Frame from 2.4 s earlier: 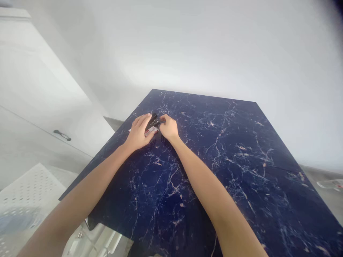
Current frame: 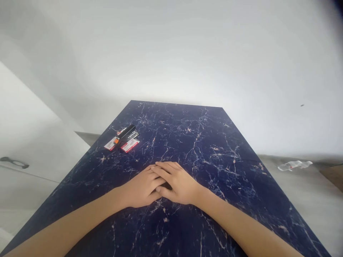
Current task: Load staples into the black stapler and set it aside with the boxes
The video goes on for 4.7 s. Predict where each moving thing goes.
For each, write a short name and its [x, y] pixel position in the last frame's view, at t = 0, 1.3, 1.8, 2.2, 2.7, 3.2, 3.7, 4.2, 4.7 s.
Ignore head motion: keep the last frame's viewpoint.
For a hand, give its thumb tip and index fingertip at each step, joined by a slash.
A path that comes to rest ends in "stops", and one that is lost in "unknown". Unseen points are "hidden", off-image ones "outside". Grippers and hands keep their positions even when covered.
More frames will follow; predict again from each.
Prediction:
black stapler with orange button: [125, 136] [143, 141] [165, 154] [168, 152] [164, 149] stops
red and white staple box: [130, 145] [144, 154] [163, 174] stops
small white box with dark picture: [121, 131] [144, 134] [166, 143] stops
silver strip of staples: hidden hidden [179, 176] [179, 176] [179, 176] [178, 173] [173, 160] [169, 162] [172, 158]
left hand: [165, 190]/[176, 181] [143, 148]/[145, 138] [161, 159]/[160, 152] [156, 158]/[158, 150] [152, 152]/[154, 147] [152, 152]/[153, 148] [162, 164]/[169, 160] [164, 165]/[167, 164] [163, 163]/[166, 163]
right hand: [158, 188]/[152, 168] [177, 156]/[173, 151] [183, 161]/[182, 161] [177, 157]/[176, 153] [190, 151]/[188, 150] [182, 172]/[180, 175] [177, 158]/[176, 165] [170, 163]/[166, 161] [169, 164]/[167, 164]

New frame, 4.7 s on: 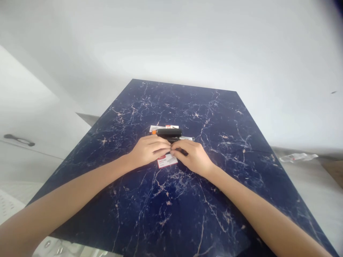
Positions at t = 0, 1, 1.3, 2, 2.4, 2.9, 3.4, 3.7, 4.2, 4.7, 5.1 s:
black stapler with orange button: [168, 133] [172, 135] [172, 135] [171, 135] [170, 135] [168, 135] [170, 134] [182, 140] stops
red and white staple box: [167, 161] [167, 161] [167, 161] [167, 161] [167, 161] [167, 161] [167, 161] [170, 165] [166, 147] [170, 153] [172, 153]
silver strip of staples: [178, 144] [184, 136] [183, 138] hidden hidden hidden hidden hidden hidden hidden hidden
left hand: [168, 150]/[171, 149] [159, 135]/[165, 133] [159, 136]/[165, 133] [159, 138]/[165, 129] [158, 139]/[166, 131] [159, 140]/[165, 131] [166, 142]/[167, 126] [177, 173]/[181, 157] [170, 153]/[174, 137] [165, 159]/[178, 149] [155, 134]/[158, 131]
right hand: [174, 150]/[172, 150] [188, 137]/[186, 139] [189, 139]/[185, 140] [188, 143]/[188, 140] [180, 146]/[183, 126] [174, 150]/[180, 126] [183, 139]/[189, 120] [184, 139]/[187, 123] [181, 145]/[182, 124] stops

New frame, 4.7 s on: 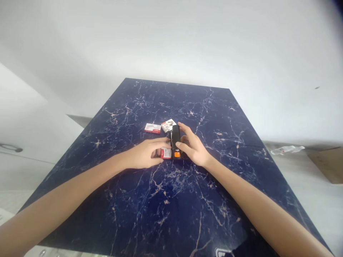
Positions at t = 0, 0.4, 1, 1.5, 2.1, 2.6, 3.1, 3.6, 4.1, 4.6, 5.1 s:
red and white staple box: [153, 128] [153, 129] [155, 140] [167, 149] [166, 148] [166, 153] [166, 151] stops
small white box with dark picture: [168, 126] [168, 126] [168, 126] [168, 126] [168, 127] [167, 136] stops
left hand: [161, 158]/[174, 148] [151, 135]/[153, 131] [155, 148]/[160, 137] [168, 159]/[172, 142] [165, 133]/[170, 130] [167, 142]/[173, 127] [163, 165]/[170, 131] [164, 164]/[171, 132] stops

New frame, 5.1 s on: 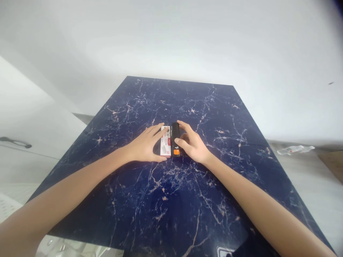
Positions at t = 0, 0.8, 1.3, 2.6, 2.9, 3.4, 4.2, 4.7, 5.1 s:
black stapler with orange button: [175, 139] [175, 139] [175, 140] [266, 146] [267, 142] stops
red and white staple box: [166, 148] [165, 148] [166, 148] [253, 146] stops
small white box with dark picture: [166, 131] [166, 131] [166, 132] [250, 134] [245, 132] stops
left hand: [164, 160]/[168, 128] [163, 161]/[168, 128] [162, 162]/[168, 128] [252, 159]/[253, 124] [250, 158]/[250, 133] [173, 152]/[171, 154] stops
right hand: [176, 140]/[176, 122] [176, 140]/[176, 123] [175, 140]/[176, 122] [248, 128]/[246, 128] [253, 113]/[257, 107] [180, 147]/[181, 149] stops

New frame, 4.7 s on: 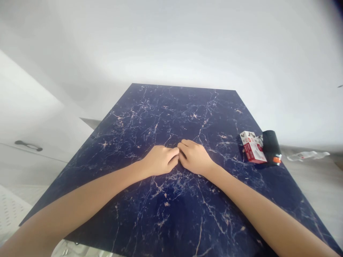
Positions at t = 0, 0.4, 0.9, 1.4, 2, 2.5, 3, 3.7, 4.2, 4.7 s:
black stapler with orange button: [272, 148] [272, 148] [272, 148] [272, 148] [272, 148] [268, 143] [188, 128] [137, 122] [137, 123] [140, 125]
red and white staple box: [255, 159] [255, 159] [255, 159] [255, 159] [255, 159] [255, 159] [178, 146] hidden hidden hidden
red and white staple box: [257, 152] [257, 152] [257, 152] [257, 152] [257, 152] [257, 152] [178, 138] [125, 129] [125, 130] hidden
small white box with dark picture: [249, 137] [249, 137] [249, 137] [249, 137] [249, 137] [249, 137] [175, 125] [125, 119] [125, 119] [119, 117]
left hand: [176, 156]/[172, 159] [176, 156]/[172, 159] [176, 156]/[173, 159] [176, 156]/[172, 159] [178, 156]/[180, 151] [168, 153]/[171, 149] [142, 135]/[143, 125] [134, 132]/[133, 119] [135, 133]/[135, 124] [138, 136]/[137, 124]
right hand: [182, 151]/[183, 155] [182, 151]/[183, 156] [182, 151]/[183, 155] [182, 151]/[183, 156] [186, 148]/[181, 147] [265, 145]/[267, 147] [182, 132]/[188, 132] [141, 107]/[140, 113] [143, 107]/[143, 120] [151, 115]/[146, 113]

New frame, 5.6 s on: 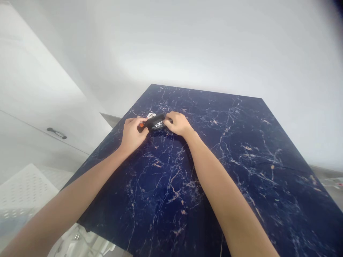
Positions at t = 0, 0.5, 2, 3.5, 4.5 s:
black stapler with orange button: [152, 123] [153, 123] [147, 125] [145, 120] [145, 120]
silver strip of staples: hidden [180, 114] [148, 136] stops
left hand: [145, 129]/[148, 121] [149, 132]/[149, 122] [134, 124]/[136, 118] [149, 131]/[155, 127] [192, 171]/[193, 169]
right hand: [165, 121]/[167, 124] [184, 110]/[182, 107] [152, 128]/[149, 124] [174, 116]/[168, 121] [193, 157]/[200, 168]

